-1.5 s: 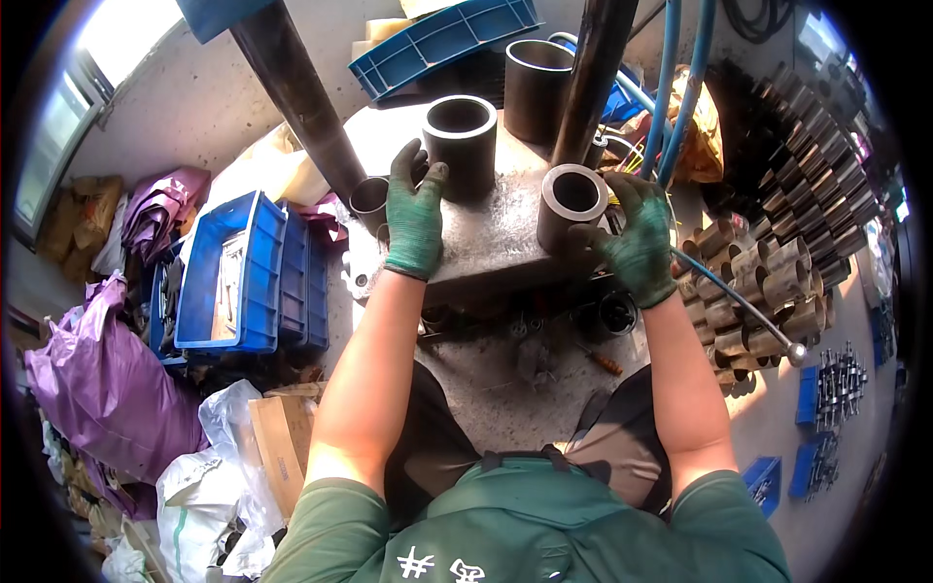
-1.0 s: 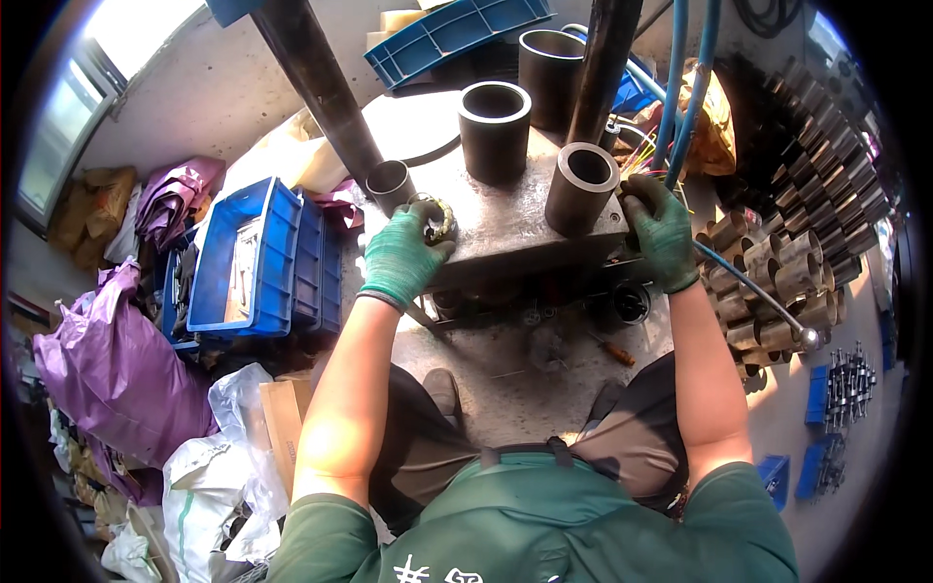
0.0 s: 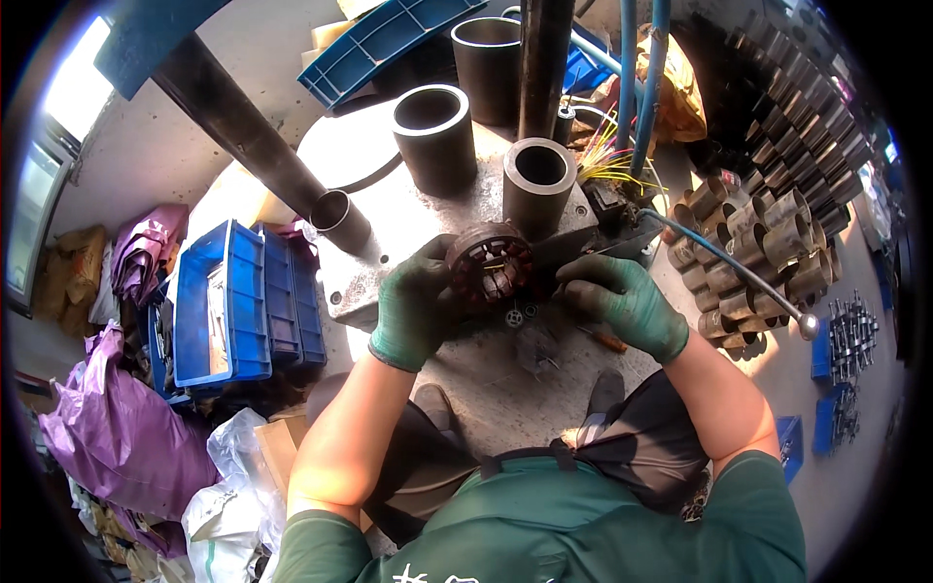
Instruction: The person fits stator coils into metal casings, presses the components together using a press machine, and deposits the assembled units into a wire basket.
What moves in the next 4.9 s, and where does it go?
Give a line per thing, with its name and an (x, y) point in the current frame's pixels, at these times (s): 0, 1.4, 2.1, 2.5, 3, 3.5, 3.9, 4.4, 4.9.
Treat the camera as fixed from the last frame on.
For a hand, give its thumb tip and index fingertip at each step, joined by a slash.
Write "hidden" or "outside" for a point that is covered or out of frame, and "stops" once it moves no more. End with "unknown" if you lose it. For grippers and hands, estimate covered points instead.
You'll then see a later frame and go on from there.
stator coil with coloured wires: (490, 268) (659, 312) (690, 485) (689, 462) hidden hidden hidden hidden hidden
left hand: (461, 279)/(470, 244) (430, 228)/(415, 214) (400, 228)/(394, 218) (393, 221)/(388, 213) (226, 452)/(233, 445) outside outside outside outside
right hand: (570, 294)/(560, 276) (671, 322)/(672, 299) (679, 497)/(689, 484) (695, 470)/(699, 465) (688, 269)/(687, 259) (549, 304)/(539, 301) (565, 288)/(560, 285) (576, 281)/(576, 275) (576, 307)/(572, 298)

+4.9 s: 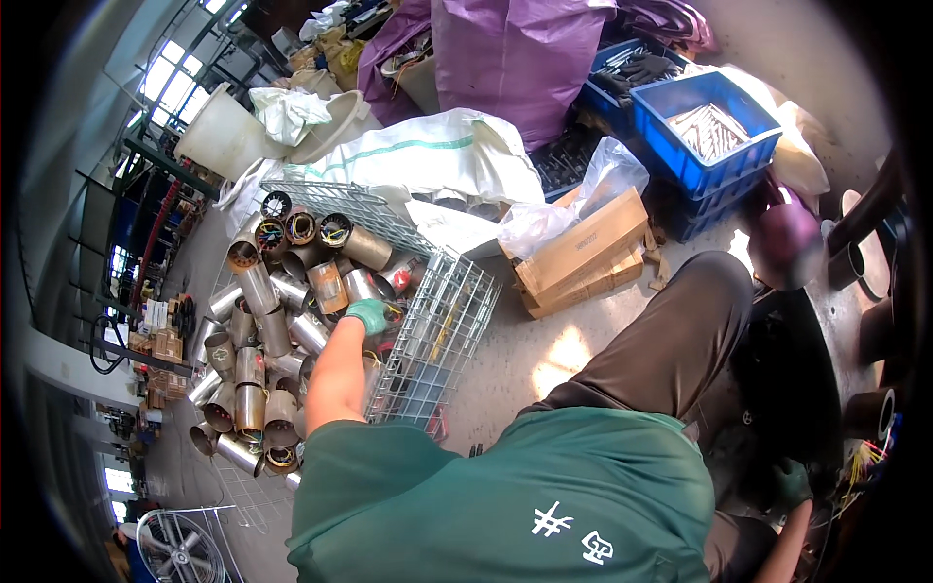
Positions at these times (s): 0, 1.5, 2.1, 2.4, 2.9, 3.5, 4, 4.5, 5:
shiny metal casing with red label: (401, 274) (828, 467) hidden hidden hidden hidden hidden hidden hidden
left hand: (389, 324)/(385, 316) (819, 453)/(845, 445) (777, 497)/(789, 488) (754, 486)/(761, 486) (755, 483)/(758, 486) (751, 483)/(761, 485) (763, 470)/(776, 466) (835, 415)/(857, 390) (865, 433)/(878, 396)
right hand: (775, 469)/(777, 464) (828, 502)/(836, 465) unknown

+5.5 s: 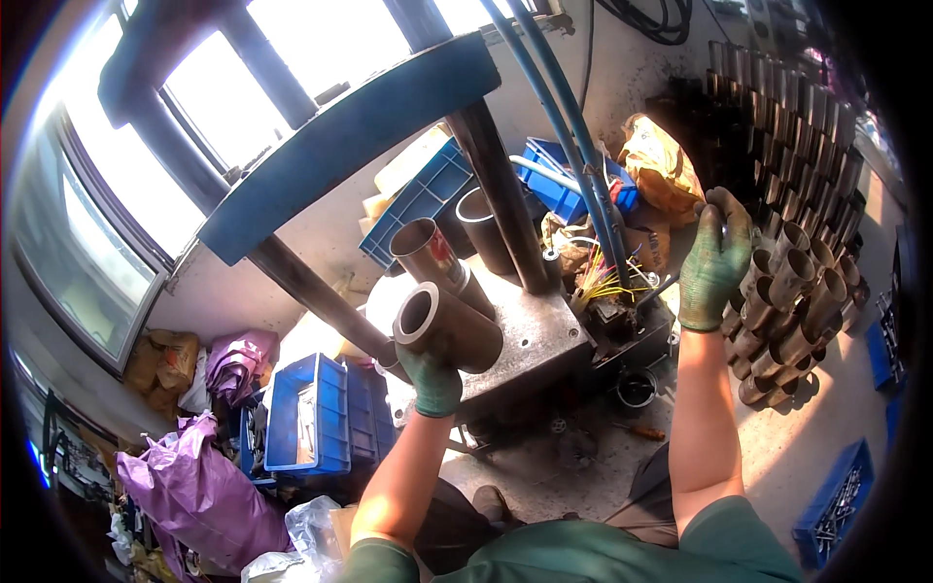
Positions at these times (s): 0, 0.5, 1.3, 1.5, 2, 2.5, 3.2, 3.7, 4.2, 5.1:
narrow thick-walled steel sleeve: (446, 326) (388, 210) (401, 214) (396, 215) (402, 225) stops
small thin-walled metal tube: (404, 360) (404, 360) (404, 360) (404, 360) (397, 355) (355, 264) (369, 168) (373, 174) (381, 175) (385, 194)
press lever with ball knob: (663, 286) (687, 292) (686, 297) (684, 296) (683, 293) (681, 285) (678, 330) (681, 369) stops
left hand: (438, 338)/(419, 302) (388, 189)/(363, 185) (413, 196)/(378, 192) (400, 213)/(373, 207) (419, 356)/(382, 364) (378, 269)/(339, 251) (399, 174)/(365, 177) (402, 171)/(370, 178) (412, 176)/(380, 181) (414, 190)/(383, 196)
right hand: (712, 209)/(711, 192) (713, 206)/(713, 199) (719, 209)/(720, 206) (718, 207)/(718, 204) (730, 199)/(727, 193) (713, 188)/(709, 177) (709, 338)/(704, 317) (703, 450)/(723, 443) (705, 437)/(723, 436) (699, 432)/(720, 432)

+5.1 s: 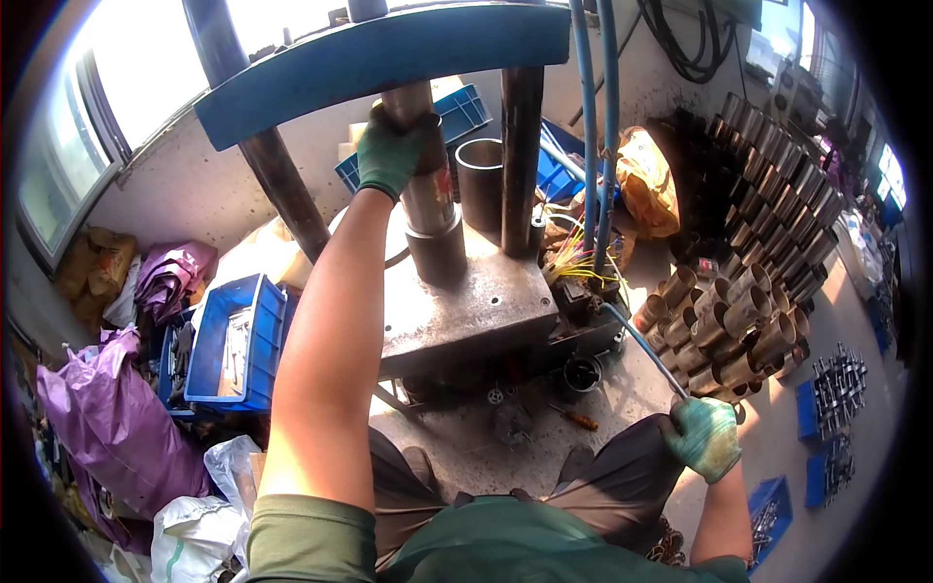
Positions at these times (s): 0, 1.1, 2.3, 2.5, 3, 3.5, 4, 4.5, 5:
small thin-walled metal tube: (410, 108) (417, 130) (426, 147) (427, 147) (483, 205) (365, 299) stops
press lever with ball knob: (649, 354) (653, 353) (663, 309) (648, 269) (658, 259) (667, 308) (668, 334) stops
left hand: (437, 115)/(397, 114) (443, 137)/(404, 126) (449, 154)/(405, 130) (450, 155)/(410, 127) (510, 219)/(471, 165) (379, 301)/(358, 275) (426, 281)/(409, 262) (459, 280)/(452, 267) (474, 283)/(469, 267)
right hand: (663, 419)/(680, 423) (667, 421)/(682, 424) (694, 295)/(699, 289) (679, 172)/(682, 157) (667, 166)/(689, 154) (722, 277)/(720, 267) (538, 294)/(533, 255) (424, 178)/(453, 139) (415, 175)/(436, 146)

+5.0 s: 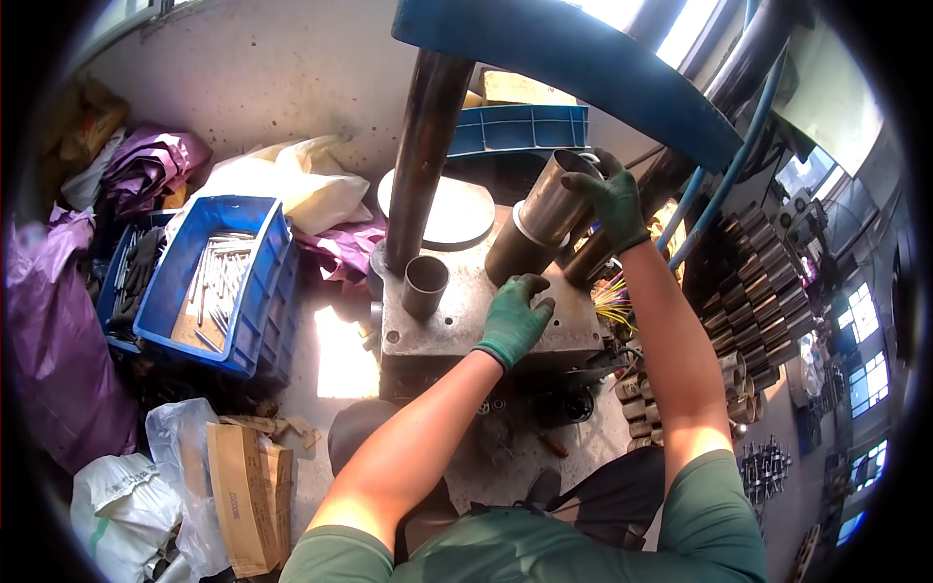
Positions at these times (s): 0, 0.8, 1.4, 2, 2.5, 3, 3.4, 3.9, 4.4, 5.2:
shiny metal casing with red label: (557, 197) (584, 289) (580, 347) (565, 336) (544, 336) (544, 342) (558, 359) (555, 379) (631, 422) (610, 474)
left hand: (549, 301)/(542, 282) (543, 297)/(551, 299) (553, 346)/(551, 333) (555, 342)/(547, 330) (554, 335)/(545, 328) (570, 374)/(541, 314) (570, 392)/(553, 318) (563, 403)/(573, 339) (521, 339)/(530, 306) (469, 330)/(469, 310)
right hand: (563, 178)/(577, 156) (627, 310)/(612, 291) (620, 366)/(570, 363) (569, 383)/(594, 347) (559, 391)/(599, 355) (601, 379)/(604, 355) (609, 381)/(599, 362) (589, 388)/(581, 365) (651, 426)/(644, 424) (628, 483)/(619, 481)

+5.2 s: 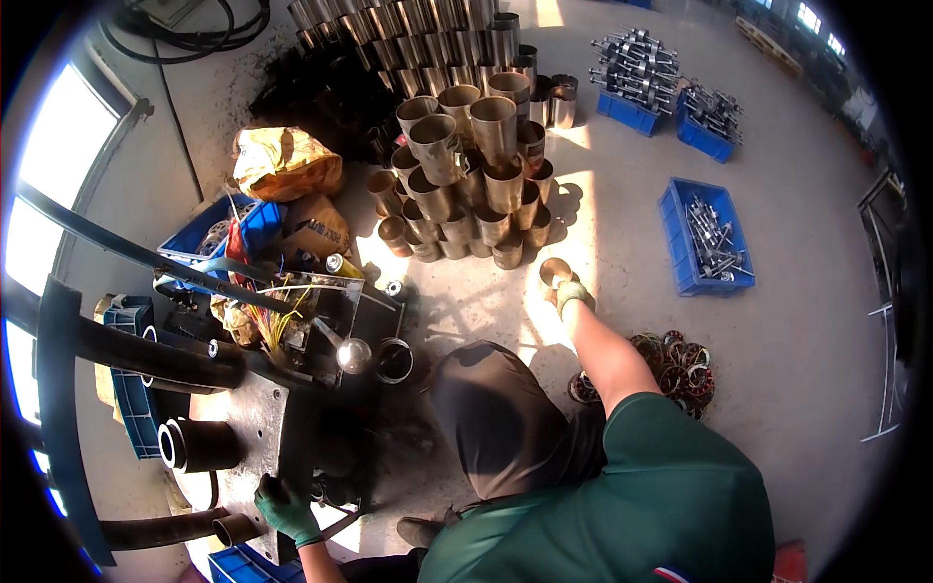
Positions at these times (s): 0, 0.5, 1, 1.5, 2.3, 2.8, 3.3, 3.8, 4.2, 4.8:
shiny metal casing with red label: (555, 278) (551, 247) hidden hidden hidden hidden hidden hidden hidden hidden
stator coil with coloured wires: hidden hidden hidden hidden (219, 467) (217, 469) (229, 510) (225, 532) stops
wide dark steel sleeve: (204, 445) (204, 445) (204, 445) (210, 451) (261, 403) (260, 398) (274, 382) (262, 410) (240, 436) (218, 444)
narrow thick-walled steel sleeve: (172, 445) (172, 445) (172, 445) (177, 450) (263, 393) (267, 385) (292, 364) (320, 361) (326, 361) (276, 380)
left hand: (287, 473)/(272, 467) (293, 479)/(276, 470) (299, 452)/(288, 447) (262, 447)/(257, 441) (240, 441)/(228, 437) (240, 441)/(223, 442) (273, 483)/(253, 470) (274, 402)/(240, 388) (264, 416)/(240, 414) (215, 456)/(202, 453)
right hand: (575, 265)/(569, 272) (547, 257)/(548, 260) (475, 314)/(462, 310) (212, 445)/(188, 434) (248, 389)/(242, 351) (248, 368)/(242, 360) (277, 344)/(282, 322) (326, 320)/(323, 330) (331, 312)/(327, 309) (278, 341)/(273, 324)

